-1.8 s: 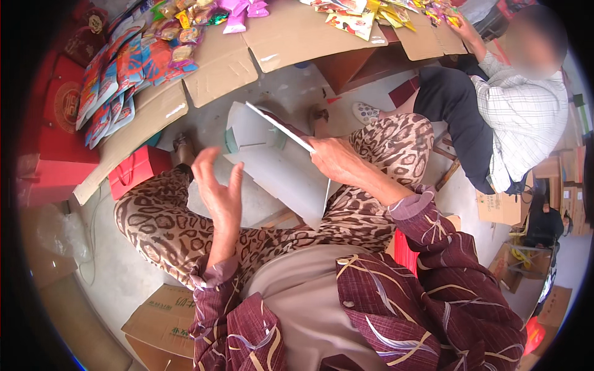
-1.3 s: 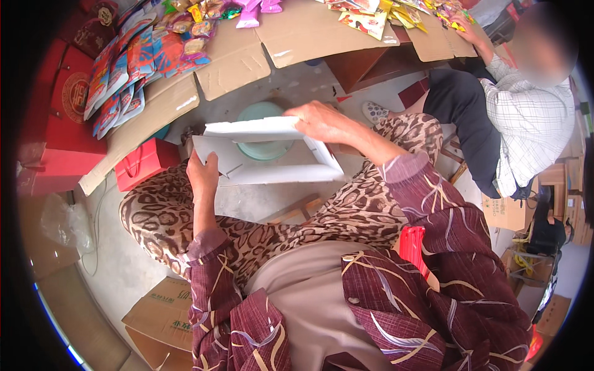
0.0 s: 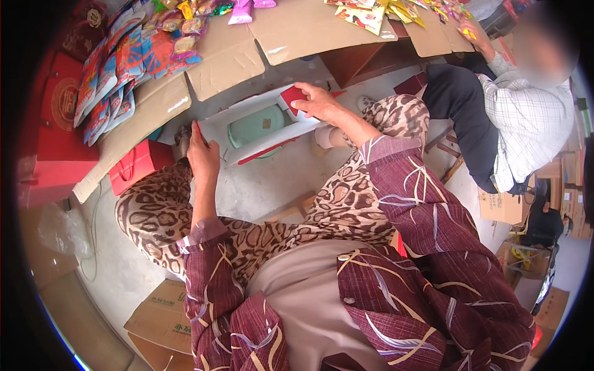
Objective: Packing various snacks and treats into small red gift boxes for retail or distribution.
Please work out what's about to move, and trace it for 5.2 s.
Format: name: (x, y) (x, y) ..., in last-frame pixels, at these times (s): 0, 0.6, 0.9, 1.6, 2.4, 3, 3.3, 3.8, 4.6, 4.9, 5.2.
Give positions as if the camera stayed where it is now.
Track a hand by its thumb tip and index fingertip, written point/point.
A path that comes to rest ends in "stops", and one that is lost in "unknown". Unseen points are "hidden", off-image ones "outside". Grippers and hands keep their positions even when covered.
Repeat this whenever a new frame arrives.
red gift box with white interior: (255, 125) (256, 127) (254, 123) (258, 119) (255, 119) (258, 114) (256, 114) (259, 113) (255, 113) stops
left hand: (210, 144)/(195, 122) (204, 132)/(190, 114) (205, 132)/(192, 113) (219, 130)/(203, 111) (213, 129)/(198, 107) (211, 130)/(213, 108) (209, 127)/(210, 105) (213, 120)/(213, 105) (224, 135)/(220, 110) (233, 140)/(226, 110) (242, 134)/(242, 105)
right hand: (292, 103)/(297, 87) (287, 106)/(280, 85) (280, 95)/(282, 87) (276, 70)/(282, 56) (294, 89)/(292, 75) (305, 81)/(306, 71) (313, 94)/(308, 94) (298, 82)/(297, 82) (287, 104)/(296, 77) (286, 102)/(299, 80) (284, 98)/(295, 79)

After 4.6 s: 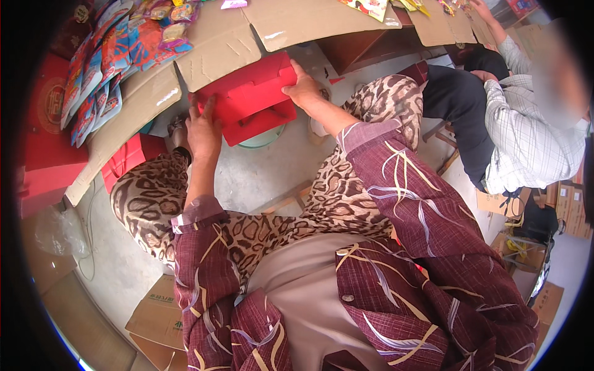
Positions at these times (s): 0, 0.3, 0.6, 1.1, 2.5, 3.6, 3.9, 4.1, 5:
left hand: (217, 121)/(213, 96) (226, 126)/(219, 97) (235, 121)/(236, 91) (234, 118)/(239, 95) (240, 125)/(239, 101) (227, 121)/(200, 109) (228, 122)/(202, 108) (231, 121)/(204, 108) (221, 116)/(201, 108)
right hand: (282, 89)/(294, 61) (281, 87)/(296, 64) (279, 83)/(292, 63) (267, 81)/(270, 61) (271, 86)/(269, 67) (261, 103)/(250, 95) (260, 104)/(250, 96) (261, 101)/(250, 95) (257, 92)/(247, 81)

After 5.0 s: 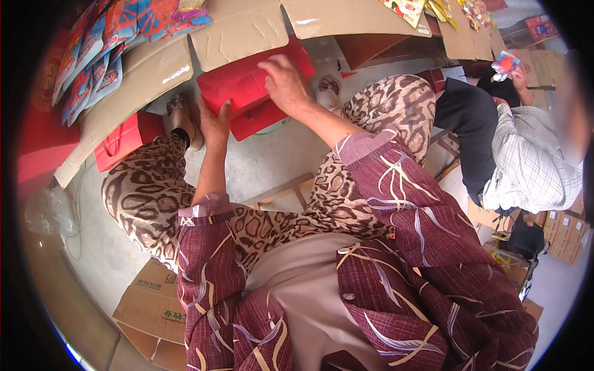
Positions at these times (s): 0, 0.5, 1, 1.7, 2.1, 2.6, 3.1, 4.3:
red gift box with white interior: (255, 88) (256, 89) (272, 121) (267, 130) (260, 100) (258, 90) (250, 94) (250, 94)
left hand: (228, 100)/(206, 90) (215, 101)/(205, 97) (193, 115)/(215, 119) (197, 126)/(214, 133) (201, 109)/(211, 106) (212, 112)/(206, 102) (200, 110)/(189, 103) (306, 122)/(315, 106)
right hand: (270, 79)/(261, 66) (298, 56)/(303, 53) (329, 72)/(321, 84) (323, 83)/(317, 97) (325, 71)/(318, 78) (304, 80)/(308, 76) (341, 65)/(337, 59) (305, 68)/(297, 71)

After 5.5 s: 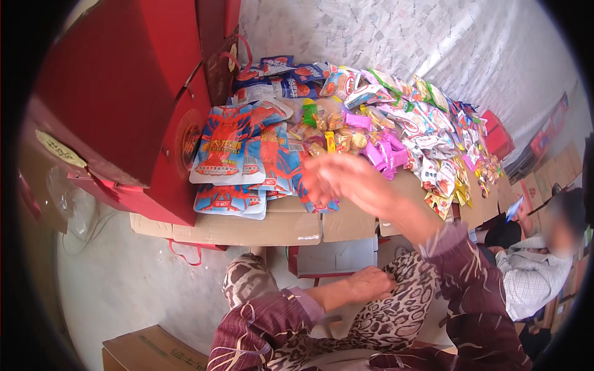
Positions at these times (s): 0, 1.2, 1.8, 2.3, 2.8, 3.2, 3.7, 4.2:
blue and red snack pouch: (221, 144) (398, 245) (352, 248) (340, 242) (326, 253) (317, 261) stops
left hand: (388, 297)/(386, 289) (369, 301)/(375, 292) (337, 302)/(341, 289) (338, 289)/(339, 285) (338, 288)/(344, 274) (336, 283)/(346, 265) (329, 283)/(331, 265) (334, 285)/(333, 264)
right hand: (322, 173)/(309, 172) (425, 241)/(415, 230) (370, 265)/(370, 257) (361, 256)/(364, 253) (352, 267)/(352, 255) (354, 269)/(355, 256) (353, 271)/(353, 261) (388, 224)/(390, 208)

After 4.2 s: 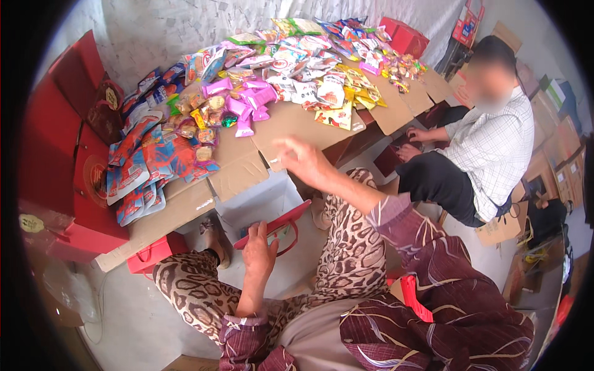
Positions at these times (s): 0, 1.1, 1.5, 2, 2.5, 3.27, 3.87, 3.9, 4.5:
handful of pink wrapped candies: (257, 95) (264, 90) (270, 110) (273, 204) (269, 212) stops
right hand: (280, 159)/(276, 144) (260, 105)/(265, 88) (274, 130)/(272, 110) (277, 207)/(272, 193) (285, 210)/(281, 207) (288, 206)/(285, 202) (286, 207)/(284, 205) (287, 205)/(284, 204) (298, 197)/(295, 194)

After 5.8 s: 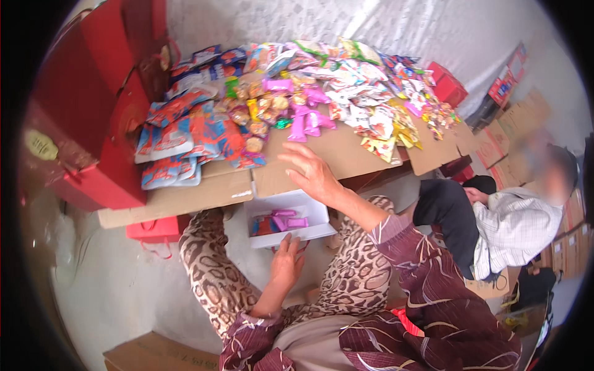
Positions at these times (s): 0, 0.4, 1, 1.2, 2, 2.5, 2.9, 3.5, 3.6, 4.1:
white and red snack packet: (381, 125) (381, 125) (378, 118) (377, 117) (324, 213) (291, 224) stops
right hand: (291, 174)/(284, 158) (367, 134)/(370, 115) (378, 130)/(380, 124) (378, 125)/(378, 120) (348, 204)/(336, 202) (330, 218)/(320, 219) (329, 221)/(321, 223) (323, 223)/(315, 224) (322, 223)/(315, 224) (317, 223)/(310, 223)

